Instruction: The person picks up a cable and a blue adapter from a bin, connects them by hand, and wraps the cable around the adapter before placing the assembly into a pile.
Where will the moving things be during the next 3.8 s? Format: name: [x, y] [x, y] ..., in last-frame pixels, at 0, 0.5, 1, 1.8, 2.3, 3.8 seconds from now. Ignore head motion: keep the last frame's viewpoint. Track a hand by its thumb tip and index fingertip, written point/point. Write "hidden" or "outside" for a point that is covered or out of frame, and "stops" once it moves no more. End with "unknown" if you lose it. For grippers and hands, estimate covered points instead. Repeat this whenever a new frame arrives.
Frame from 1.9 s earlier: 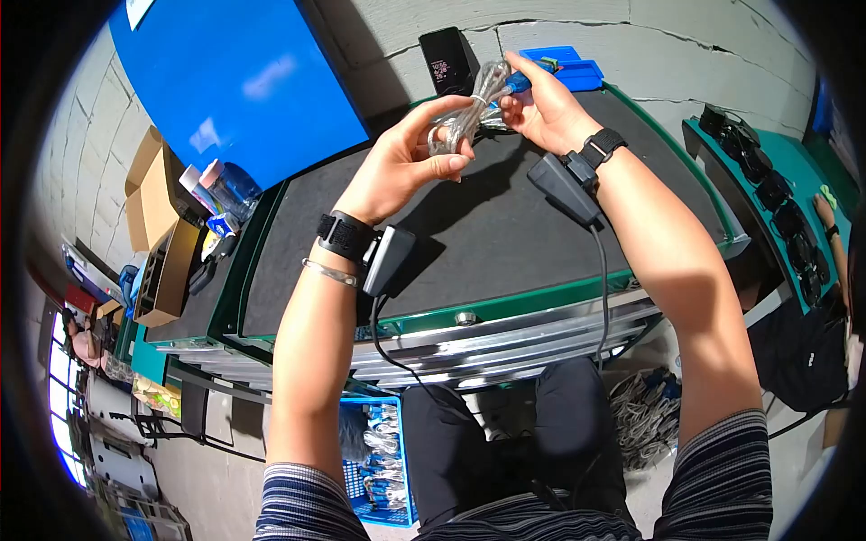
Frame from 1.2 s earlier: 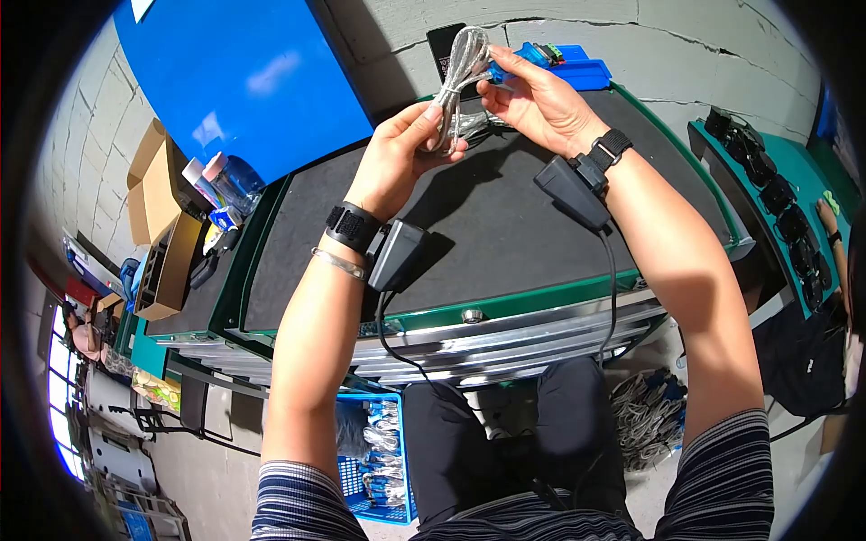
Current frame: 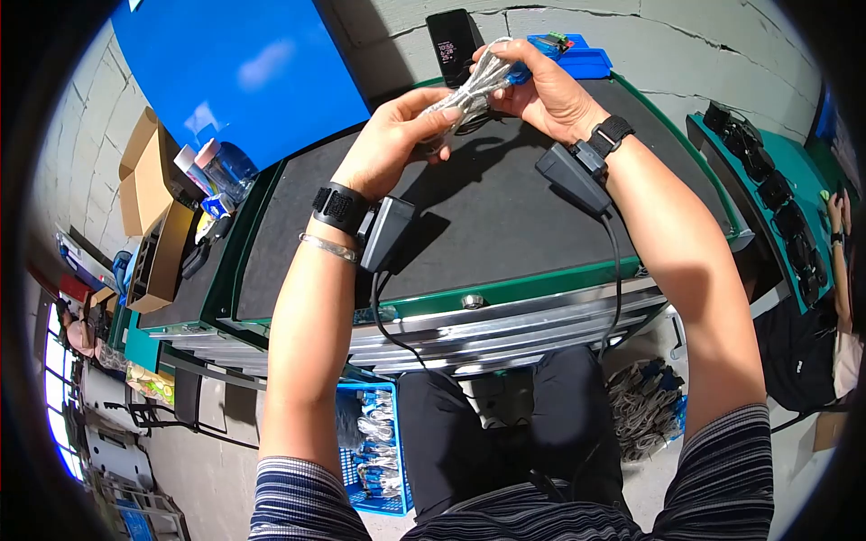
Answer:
coiled silver cable with blue adapter: [476, 87] [481, 82] [489, 79] [466, 79] [466, 78] [502, 35]
coiled silver cable with blue adapter: [476, 119] [476, 119] [476, 119] [476, 119] [476, 119] [509, 76]
left hand: [456, 109]/[462, 108] [470, 127]/[451, 104] [458, 118]/[456, 107] [432, 106]/[428, 119] [435, 105]/[429, 129] [409, 128]/[403, 113]
right hand: [494, 47]/[475, 57] [514, 34]/[507, 55] [514, 31]/[507, 45] [503, 29]/[482, 54] [515, 24]/[502, 48] [492, 65]/[495, 45]

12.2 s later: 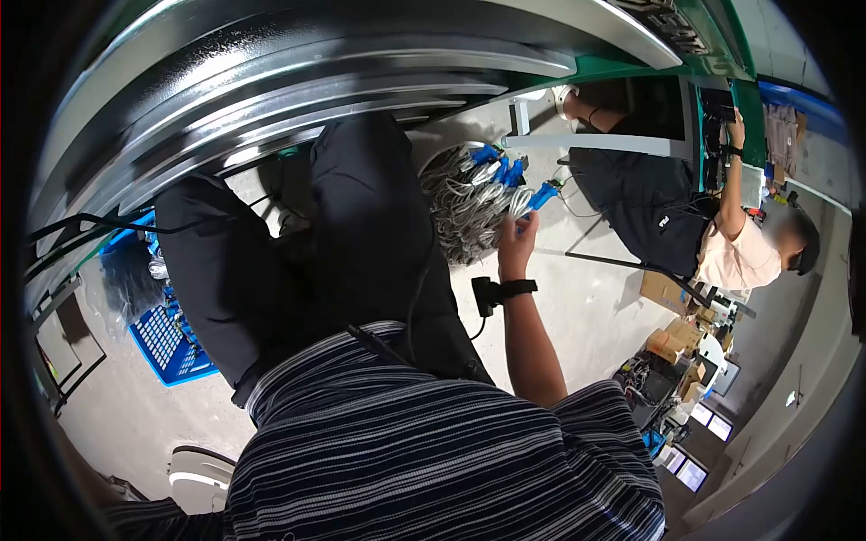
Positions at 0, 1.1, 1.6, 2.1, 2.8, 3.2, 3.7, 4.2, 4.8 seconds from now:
coiled silver cable with blue adapter: hidden hidden hidden hidden hidden hidden [210, 322] [154, 395] hidden
coiled silver cable with blue adapter: hidden hidden hidden hidden hidden hidden [201, 332] [149, 400] hidden

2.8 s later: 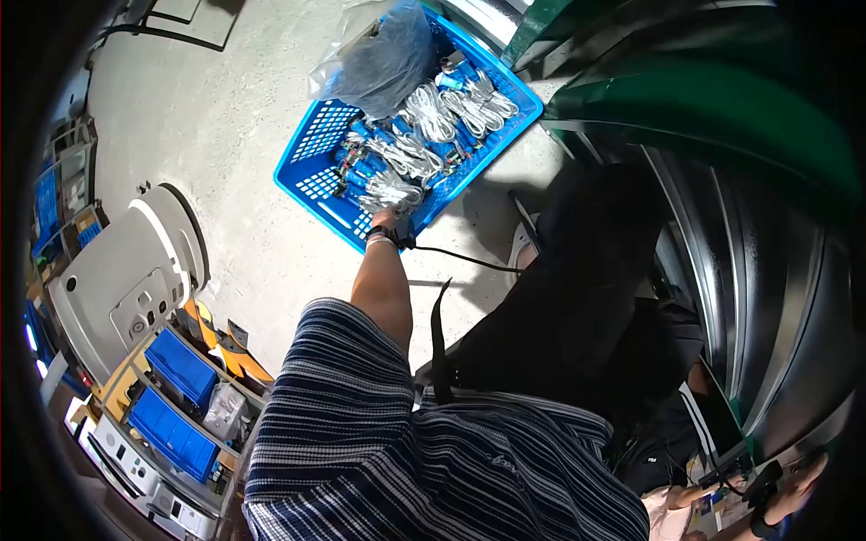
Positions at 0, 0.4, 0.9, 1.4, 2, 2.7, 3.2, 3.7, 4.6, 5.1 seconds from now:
coiled silver cable with blue adapter: hidden hidden [394, 194] [318, 227] hidden hidden hidden hidden hidden hidden
coiled silver cable with blue adapter: hidden hidden [374, 188] [300, 213] hidden hidden hidden hidden hidden hidden
left hand: [397, 209]/[396, 210] [403, 205]/[397, 210] [384, 187]/[373, 200] [301, 203]/[312, 210] unknown

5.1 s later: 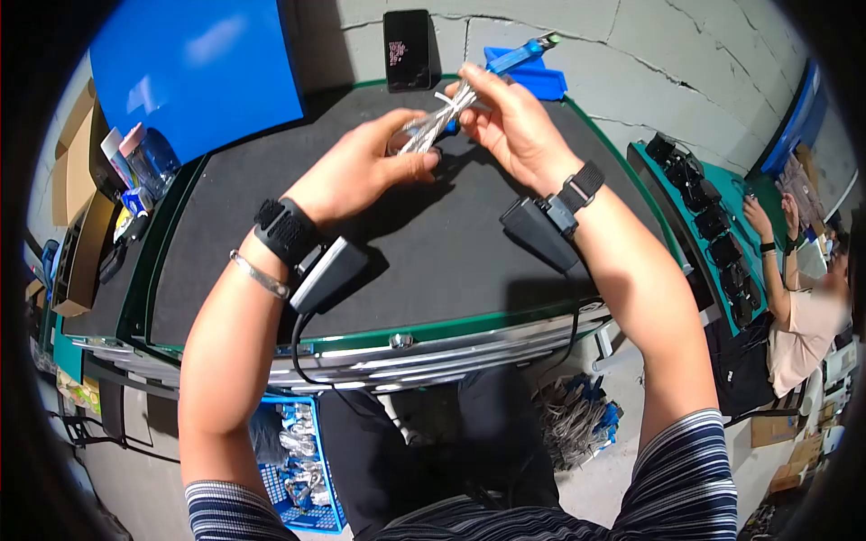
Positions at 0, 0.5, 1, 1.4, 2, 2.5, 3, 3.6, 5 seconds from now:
coiled silver cable with blue adapter: [451, 108] [482, 66] [443, 121] [435, 128] [433, 121] [427, 119] [449, 111] [443, 111] [433, 125]
small red and green terminal block: [544, 43] [445, 35] [383, 119] [390, 136] [383, 116] [379, 117] [327, 99] [384, 111] [394, 126]
left hand: [432, 159]/[430, 126] [409, 95]/[403, 78] [416, 116]/[406, 136] [406, 110]/[394, 134] [400, 108]/[398, 124] [383, 99]/[389, 121] [325, 78]/[337, 93] [384, 108]/[395, 117] [399, 124]/[406, 122]
right hand: [470, 69]/[459, 83] [477, 82]/[487, 59] [455, 132]/[436, 86] [433, 146]/[422, 114] [433, 137]/[431, 109] [426, 136]/[429, 109] [439, 132]/[440, 103] [444, 130]/[429, 99] [442, 137]/[428, 110]

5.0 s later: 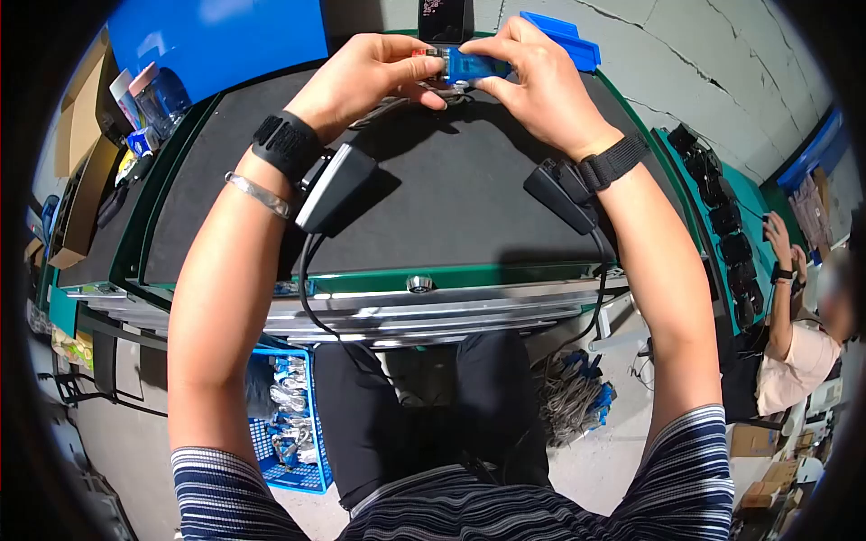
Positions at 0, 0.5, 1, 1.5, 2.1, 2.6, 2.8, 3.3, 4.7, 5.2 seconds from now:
coiled silver cable with blue adapter: [476, 66] [565, 64] [528, 96] [515, 110] stops
coiled silver cable with blue adapter: [406, 100] [432, 90] [431, 38] [482, 37] [517, 7] [483, 62] [482, 53] [494, 64] [477, 71] [568, 18]
small red and green terminal block: [434, 62] [518, 52] [572, 53] hidden hidden hidden hidden hidden hidden hidden
small red and green terminal block: hidden [495, 77] [522, 25] outside [441, 28] [425, 53] [424, 45] [350, 27] [433, 66] hidden
left hand: [443, 58]/[447, 62] [408, 123]/[393, 95] [404, 66]/[398, 42] [455, 107]/[446, 62] outside [447, 56]/[441, 51] [442, 49]/[442, 44] [362, 26]/[362, 30] [441, 65]/[443, 60] [433, 13]/[441, 8]
right hand: [483, 80]/[472, 52] [600, 5]/[590, 0] [552, 52]/[551, 64] [485, 29]/[474, 2] [531, 26]/outside [486, 83]/[479, 52] [483, 74]/[478, 47] [492, 83]/[490, 56] [493, 89]/[477, 58] [540, 7]/outside

